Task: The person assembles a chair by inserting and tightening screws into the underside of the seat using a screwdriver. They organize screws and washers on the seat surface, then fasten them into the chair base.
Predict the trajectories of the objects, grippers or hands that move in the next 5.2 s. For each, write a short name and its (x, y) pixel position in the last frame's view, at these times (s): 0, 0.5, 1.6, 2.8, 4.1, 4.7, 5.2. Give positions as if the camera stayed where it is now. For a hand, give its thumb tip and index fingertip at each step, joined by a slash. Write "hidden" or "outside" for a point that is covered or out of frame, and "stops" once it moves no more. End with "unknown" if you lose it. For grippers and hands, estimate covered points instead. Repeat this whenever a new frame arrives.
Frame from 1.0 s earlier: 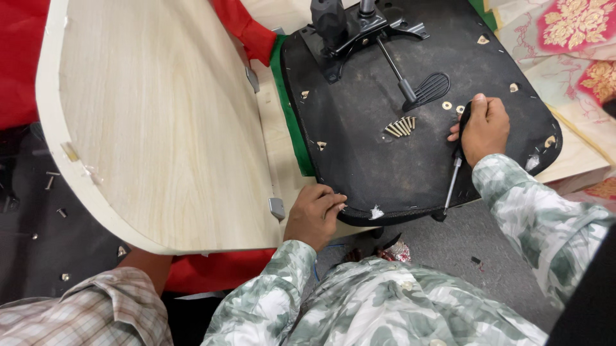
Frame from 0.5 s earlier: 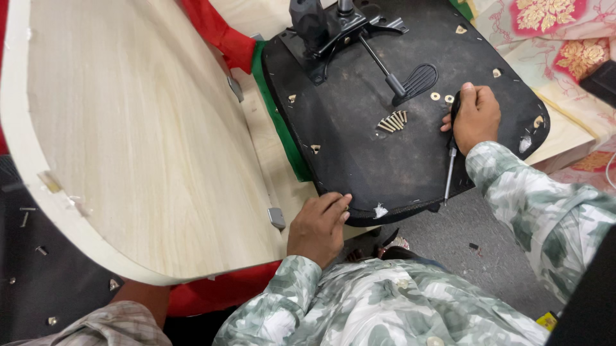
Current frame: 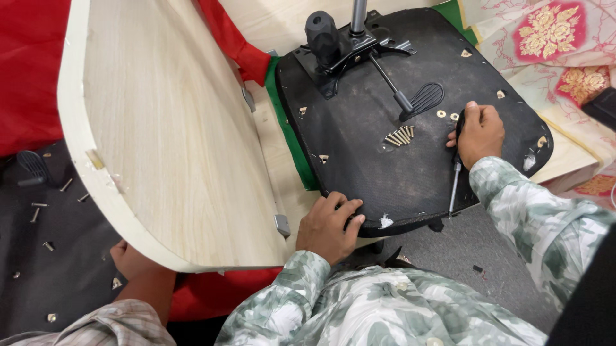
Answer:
black-handled screwdriver: (457, 161) (458, 165) (460, 164) (557, 99) hidden hidden hidden
silver screw: (351, 213) (352, 213) (356, 189) hidden hidden hidden hidden
left hand: (359, 216)/(358, 203) (359, 219)/(356, 208) (355, 179)/(352, 181) (419, 115)/(414, 107) (413, 124)/(411, 120) (410, 129)/(407, 120) (409, 132)/(406, 120)
right hand: (472, 102)/(464, 115) (472, 102)/(464, 116) (473, 101)/(465, 115) (459, 89)/(466, 88) (424, 124)/(416, 122) stops

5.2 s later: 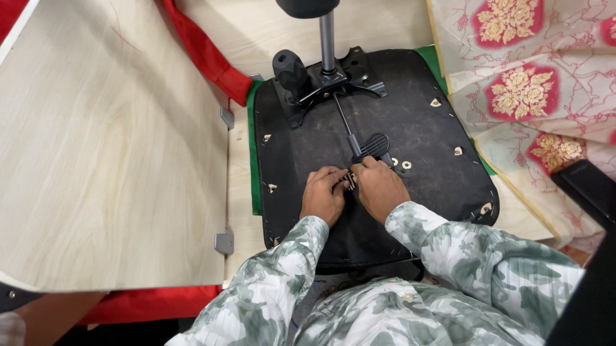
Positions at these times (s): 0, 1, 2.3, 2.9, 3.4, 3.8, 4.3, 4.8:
left hand: (345, 183)/(345, 171) (353, 169)/(354, 162) (330, 206)/(314, 179) (371, 139)/(338, 104) (391, 114)/(358, 73) (396, 110)/(363, 63) (374, 106)/(354, 123) (353, 49)/(352, 135)
right hand: (357, 177)/(355, 171) (368, 167)/(363, 165) (382, 192)/(400, 159) (402, 132)/(409, 86) (405, 107)/(428, 52) (413, 102)/(436, 43) (416, 103)/(419, 117) (580, 67)/(508, 162)

